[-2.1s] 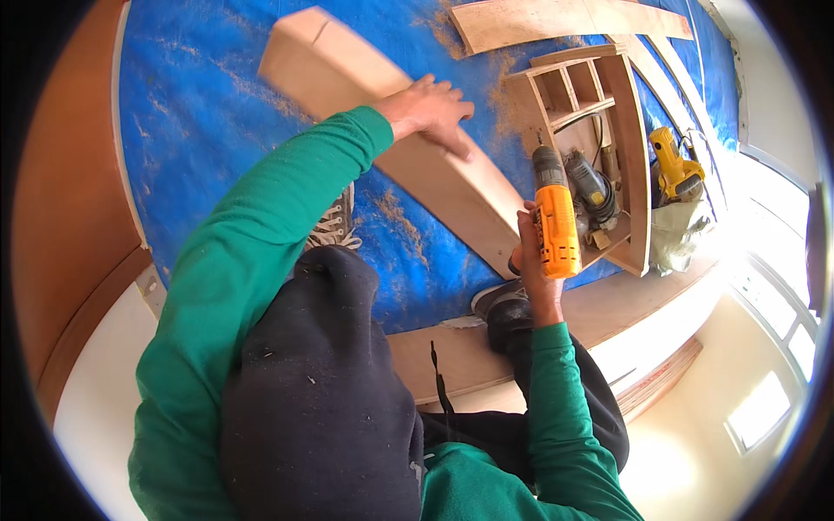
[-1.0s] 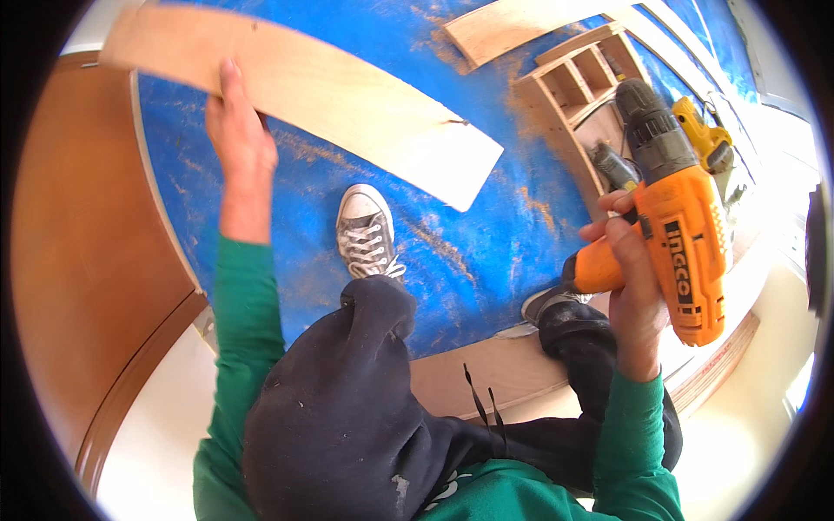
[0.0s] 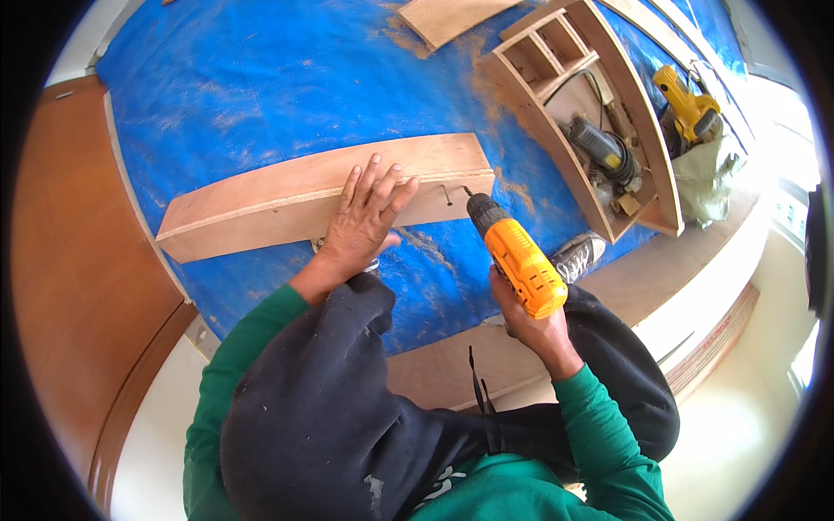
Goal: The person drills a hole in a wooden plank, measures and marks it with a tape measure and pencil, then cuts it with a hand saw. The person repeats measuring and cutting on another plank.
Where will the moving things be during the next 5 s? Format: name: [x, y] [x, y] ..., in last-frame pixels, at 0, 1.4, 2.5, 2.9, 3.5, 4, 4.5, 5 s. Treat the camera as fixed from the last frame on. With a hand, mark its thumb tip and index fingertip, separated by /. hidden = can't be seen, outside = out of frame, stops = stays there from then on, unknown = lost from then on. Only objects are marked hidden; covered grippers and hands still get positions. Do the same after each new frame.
orange cordless drill: [521, 260] [552, 304] [536, 294] [541, 286] [532, 279] [526, 264] [524, 253] [508, 263]
L-shaped joined plywood boards: [326, 198] [317, 210] [308, 209] stops
right hand: [493, 273]/[494, 259] [509, 329]/[510, 307] [508, 321]/[512, 287] [515, 309]/[522, 280] [511, 305]/[535, 273] [507, 297]/[530, 259] [510, 277]/[533, 250] [527, 248]/[525, 223]

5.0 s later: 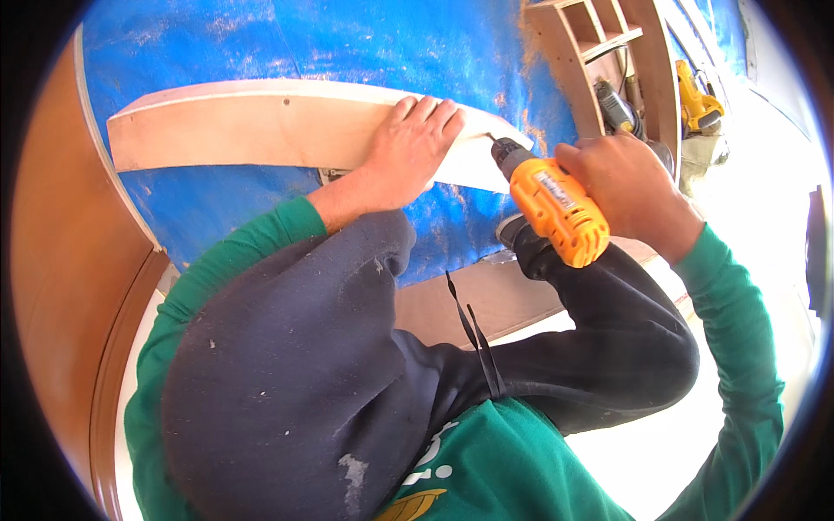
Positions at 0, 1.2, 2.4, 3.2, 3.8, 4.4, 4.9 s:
orange cordless drill: [553, 203] [525, 150] [542, 161] stops
L-shaped joined plywood boards: [317, 128] [317, 134] outside [249, 131] [258, 99] stops
plywood plank with stained end: outside outside outside outside outside outside [699, 21]
left hand: [430, 148]/[455, 115] [220, 140]/[231, 148] unknown
right hand: [570, 192]/[571, 169] [534, 175]/[546, 148] [498, 123]/[488, 112] [676, 336]/[704, 291] [644, 348]/[683, 291] [658, 353]/[684, 300] [672, 378]/[699, 358]

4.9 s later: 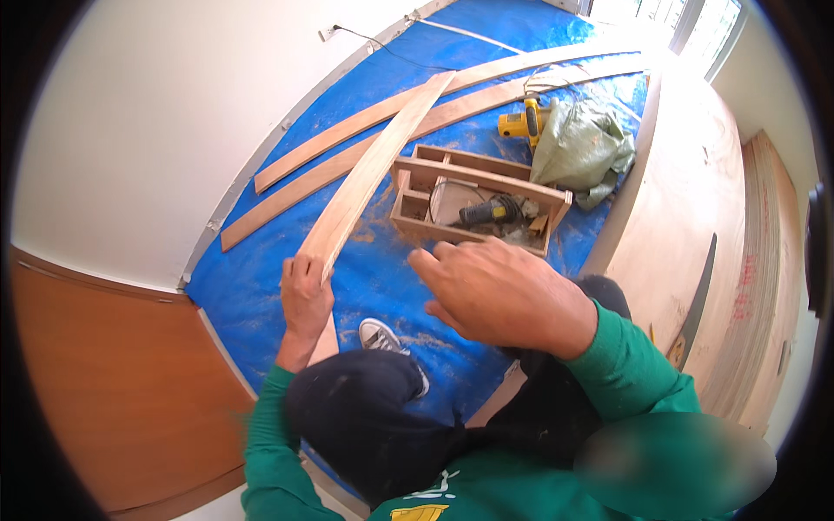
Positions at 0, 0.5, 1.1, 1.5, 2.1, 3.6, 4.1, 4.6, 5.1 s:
plywood plank with stained end: [374, 167] [384, 207] [373, 206] [328, 208] [330, 82] [419, 244] stops
red tape measure: hidden hidden hidden hidden hidden [619, 395] [619, 395] [633, 387] [591, 397]
yellow pencil: hidden hidden [653, 343] [653, 343] [653, 343] [653, 343] [663, 326] hidden hidden
left hand: [325, 279]/[325, 269] [362, 363]/[353, 355] [351, 274]/[346, 278] [302, 321]/[314, 327] [260, 271]/[282, 272] [357, 304]/[372, 310] [330, 281]/[339, 288] [370, 290]/[368, 280] [563, 383]/[566, 338]
right hand: [435, 308]/[442, 278] [435, 328]/[437, 304] [425, 321]/[423, 308] [432, 241]/[461, 213] [362, 108]/[356, 86] [663, 366]/[672, 356] [657, 328]/[662, 331] [625, 388]/[635, 375] [598, 405]/[586, 343]

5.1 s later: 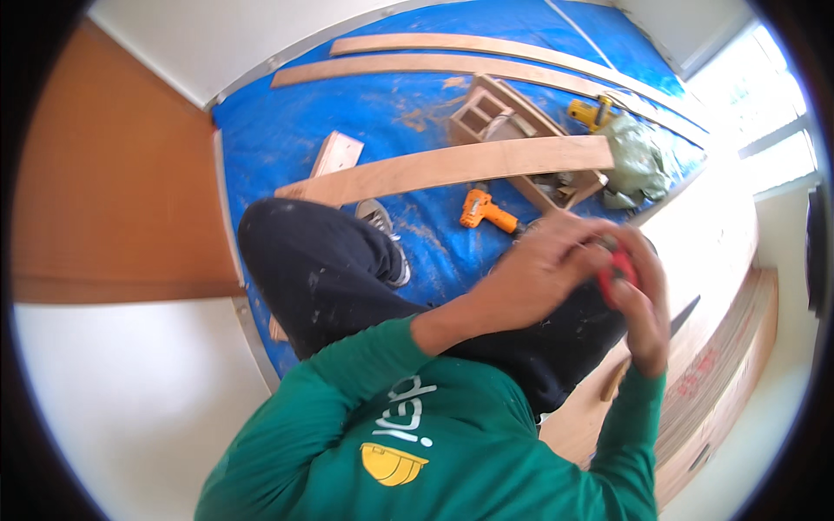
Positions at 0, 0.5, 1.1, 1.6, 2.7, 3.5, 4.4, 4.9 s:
red tape measure: [615, 271] [503, 175] [579, 164] [547, 159] [552, 166] [550, 165] [581, 165] [553, 173]
left hand: [594, 252]/[600, 223] [403, 177]/[402, 177] [257, 208]/[262, 206] [323, 199]/[326, 198] [460, 130]/[452, 129] [510, 176]/[511, 151] [541, 174]/[544, 154] [548, 171]/[546, 164]
right hand: [618, 282]/[613, 238] [490, 196]/[507, 186] [572, 165]/[584, 169] [554, 162]/[569, 167] [544, 168]/[557, 168] [542, 166]/[557, 159] [574, 168]/[590, 164] [560, 177]/[553, 167]

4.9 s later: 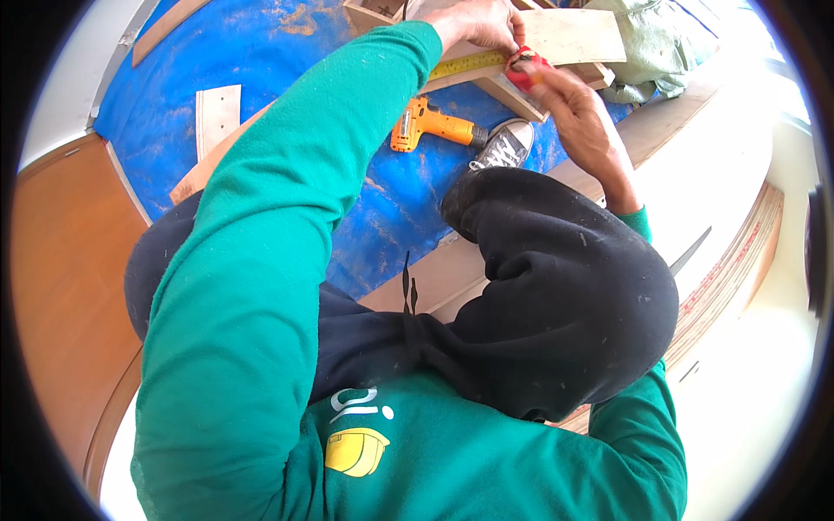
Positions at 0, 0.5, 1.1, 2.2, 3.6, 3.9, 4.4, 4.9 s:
red tape measure: [525, 69] [541, 72] [546, 73] [544, 73] [535, 63] [530, 73] [485, 148] [578, 174]
yellow pencil: hidden [471, 93] [474, 85] [476, 77] [544, 51] [534, 64] [500, 133] [598, 185]
left hand: [516, 57]/[513, 44] [523, 58]/[520, 47] [524, 62]/[526, 47] [523, 62]/[520, 51] [523, 59]/[520, 52] [523, 56]/[521, 50] [405, 163]/[401, 153] [371, 167]/[378, 162]
right hand: [538, 85]/[526, 64] [483, 104]/[470, 89] [469, 87]/[468, 84] [464, 86]/[467, 79] [519, 60]/[531, 40] [508, 72]/[523, 46] [471, 163]/[469, 127] [557, 170]/[557, 145]

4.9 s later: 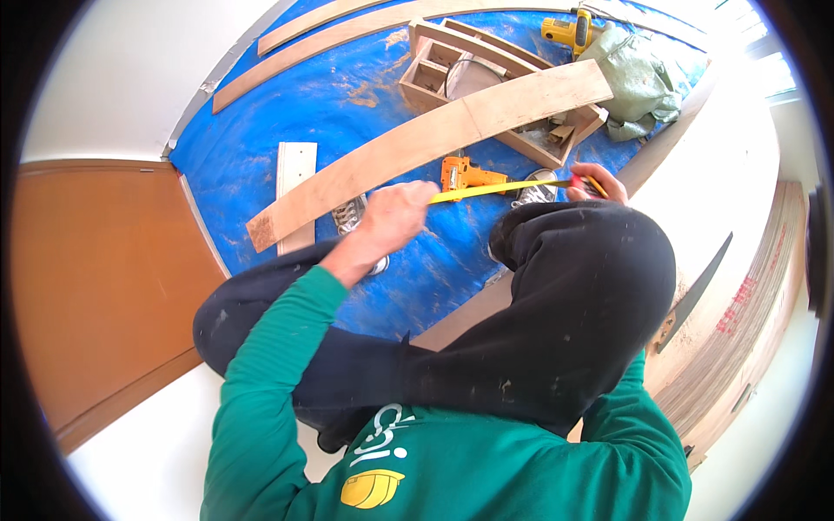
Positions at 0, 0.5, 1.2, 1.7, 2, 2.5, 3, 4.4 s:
plywood plank with stained end: [424, 138] [424, 138] [424, 138] [450, 126] [445, 113] [388, 84] [375, 99] [361, 116]
red tape measure: [581, 185] [611, 253] [633, 326] [633, 326] [633, 326] [633, 326] hidden hidden
yellow pencil: [596, 186] hidden hidden [651, 329] [651, 329] [651, 329] [651, 329] hidden
hand saw with wooden handle: [692, 297] [692, 297] [691, 295] [707, 301] [708, 182] [480, 101] [439, 103] [435, 112]
left hand: [428, 202]/[433, 199] [530, 231]/[553, 214] [471, 249]/[468, 232] [440, 108]/[427, 95] [439, 96]/[430, 104] [396, 54]/[391, 62] [386, 73]/[383, 77] [390, 65]/[385, 78]
right hand: [570, 192]/[568, 174] [641, 290]/[655, 274] [645, 326]/[667, 322] [678, 342]/[690, 340] [697, 306]/[706, 289] [558, 232]/[573, 188] [512, 185]/[518, 150] [506, 193]/[512, 161]

